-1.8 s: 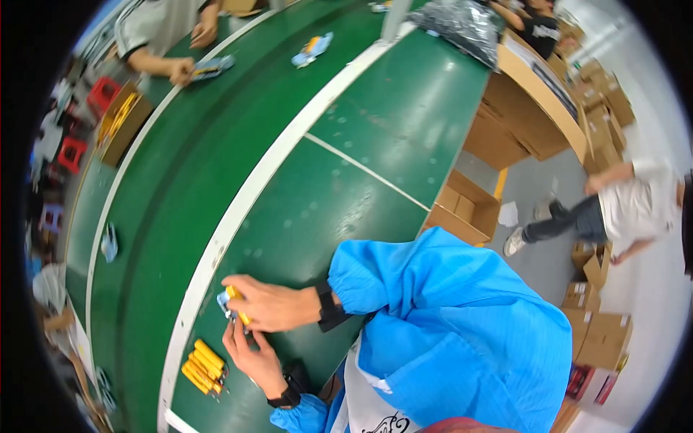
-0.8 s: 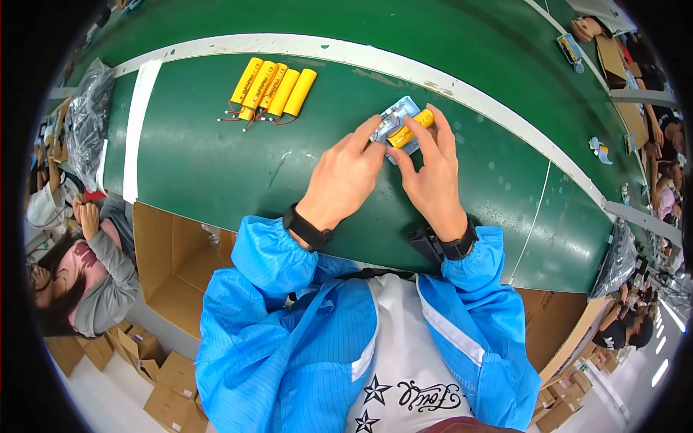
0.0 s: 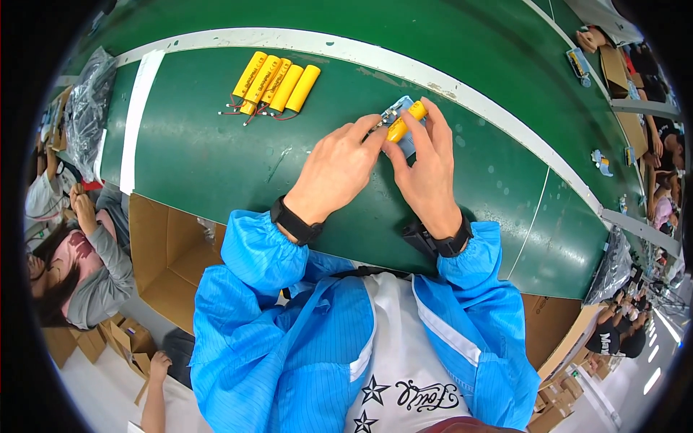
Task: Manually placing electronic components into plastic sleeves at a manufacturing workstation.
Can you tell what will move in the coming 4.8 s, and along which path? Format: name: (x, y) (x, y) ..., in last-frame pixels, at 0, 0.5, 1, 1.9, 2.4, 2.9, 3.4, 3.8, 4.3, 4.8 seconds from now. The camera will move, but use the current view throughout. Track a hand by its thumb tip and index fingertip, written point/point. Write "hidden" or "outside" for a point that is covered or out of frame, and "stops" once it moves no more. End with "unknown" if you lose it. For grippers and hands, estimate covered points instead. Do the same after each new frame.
light blue plastic housing: (400, 119) (409, 122) (418, 111) (431, 109) (445, 116) (499, 65) (523, 69) (542, 89) (652, 127) (652, 127)
yellow battery with wires: (406, 122) (414, 123) (419, 111) (438, 105) (452, 116) (542, 51) (530, 70) (548, 89) (656, 119) (656, 119)
yellow battery with wires: (303, 88) (303, 88) (303, 88) (303, 88) (303, 88) (303, 88) (303, 88) (311, 82) (342, 75) (450, 81)
left hand: (371, 150)/(381, 128) (393, 136)/(384, 107) (400, 129)/(385, 110) (380, 128)/(375, 118) (373, 140)/(375, 115) (301, 143)/(295, 121) (302, 111)/(289, 101) (312, 106)/(295, 98) (343, 90)/(328, 89) (435, 87)/(430, 88)
right hand: (388, 143)/(405, 114) (390, 146)/(407, 109) (393, 147)/(409, 106) (386, 150)/(400, 107) (382, 152)/(399, 108) (385, 140)/(407, 86) (510, 74)/(536, 60) (537, 93)/(557, 85) (409, 108)/(405, 85) (452, 81)/(437, 72)

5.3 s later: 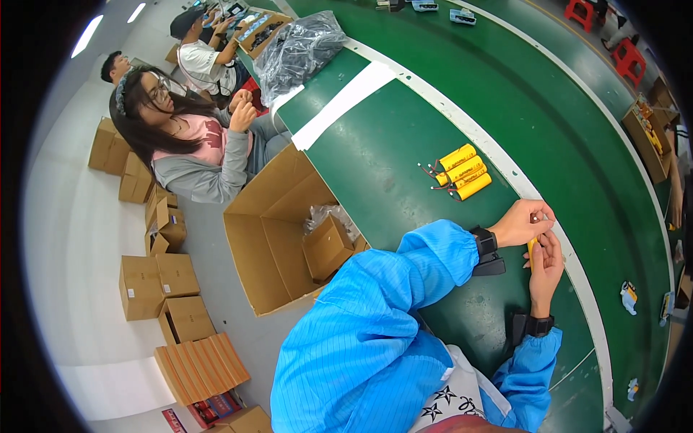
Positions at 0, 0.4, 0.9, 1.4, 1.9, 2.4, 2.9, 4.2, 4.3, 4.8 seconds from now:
left hand: (550, 225)/(549, 224) (550, 229)/(550, 230) (553, 226)/(523, 239) (552, 227)/(521, 239) (551, 229)/(521, 231) stops
right hand: (537, 243)/(543, 230) (532, 244)/(535, 234) (523, 248)/(527, 242) (519, 249)/(524, 242) (521, 247)/(525, 242) (521, 248)/(525, 242) (519, 249)/(525, 240) stops

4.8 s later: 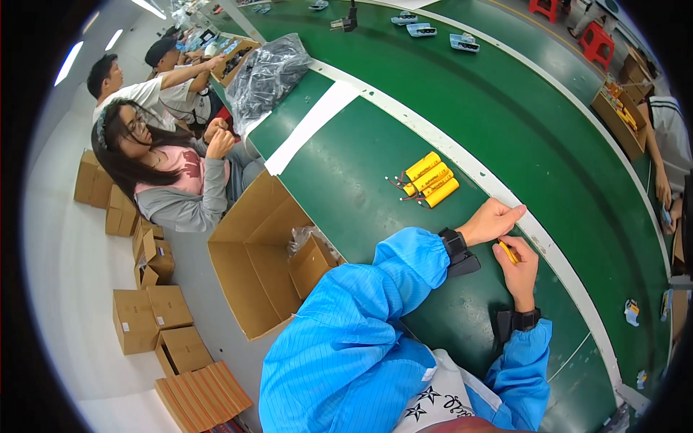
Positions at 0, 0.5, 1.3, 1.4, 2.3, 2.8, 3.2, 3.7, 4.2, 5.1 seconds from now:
yellow battery with wires: (508, 252) (503, 235) (475, 214) stops
large open cardboard carton: hidden (478, 432) (478, 432) (478, 432) (478, 432) (474, 424) (466, 419) (464, 405) (469, 405) (463, 394)
left hand: (523, 208)/(501, 230) (487, 167)/(477, 194) (475, 101)/(458, 126) (481, 103)/(456, 122) (527, 401)/(560, 398) (515, 412)/(553, 416) outside (493, 361)/(495, 357) (489, 363)/(492, 359) (508, 376)/(507, 362)
right hand: (497, 249)/(501, 239) (515, 241)/(517, 237) (445, 412)/(445, 410) (422, 409)/(420, 407) (465, 410)/(465, 411) (459, 398)/(456, 399) (455, 394)/(449, 393) (447, 384)/(447, 387) (451, 392)/(453, 394) (478, 388)/(468, 385)

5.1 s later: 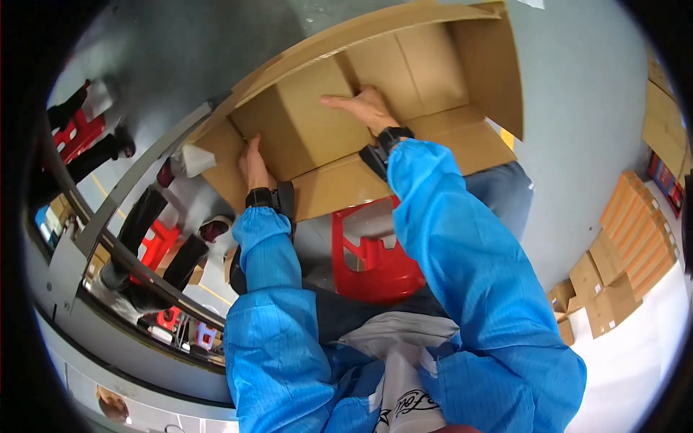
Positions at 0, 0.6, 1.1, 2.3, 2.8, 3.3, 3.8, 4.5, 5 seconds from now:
small cardboard box of batteries: (306, 119) (321, 111) (326, 104) (283, 416) outside (245, 429) (241, 431) (241, 431) hidden
brown cardboard box lid: (306, 117) (319, 109) (323, 102) (275, 418) outside outside outside (104, 415) hidden
left hand: (256, 131)/(261, 136) (270, 121)/(272, 122) (275, 127)/(284, 123) outside/(220, 419) (296, 432)/(241, 421) (257, 408)/(226, 422) outside unknown
right hand: (327, 100)/(348, 89) (348, 85)/(355, 82) (353, 81)/(355, 87) outside/(332, 431) (325, 386)/(317, 360) (283, 423)/(270, 402) outside unknown

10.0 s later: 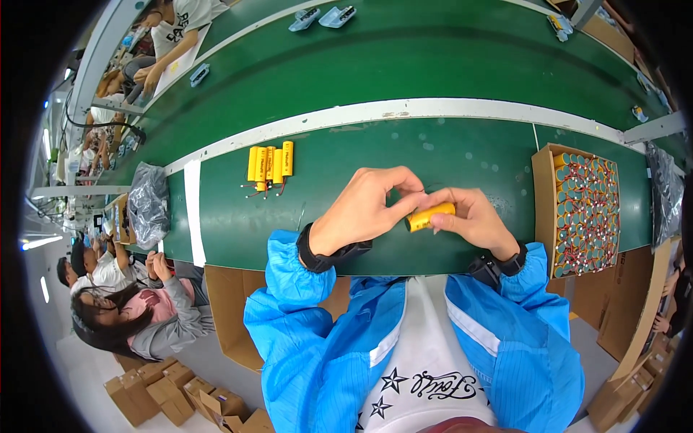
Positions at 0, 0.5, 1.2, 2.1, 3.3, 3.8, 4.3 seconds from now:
yellow battery with wires: (431, 216) (444, 198) (459, 177) (443, 189) (420, 196) (432, 197) (431, 198)
light blue plastic housing: (338, 16) (338, 16) (359, 29) (385, 163) (395, 161) stops
left hand: (420, 201)/(421, 190) (435, 151)/(436, 136) (351, 45)/(348, 39) (383, 167)/(366, 149) (404, 174)/(386, 149) (405, 172)/(388, 153) (405, 172)/(390, 159)
right hand: (433, 218)/(421, 202) (434, 196)/(424, 199) (467, 145)/(450, 157) (431, 155)/(422, 157) (413, 155)/(410, 164) (406, 158)/(407, 159) (406, 159)/(406, 161)

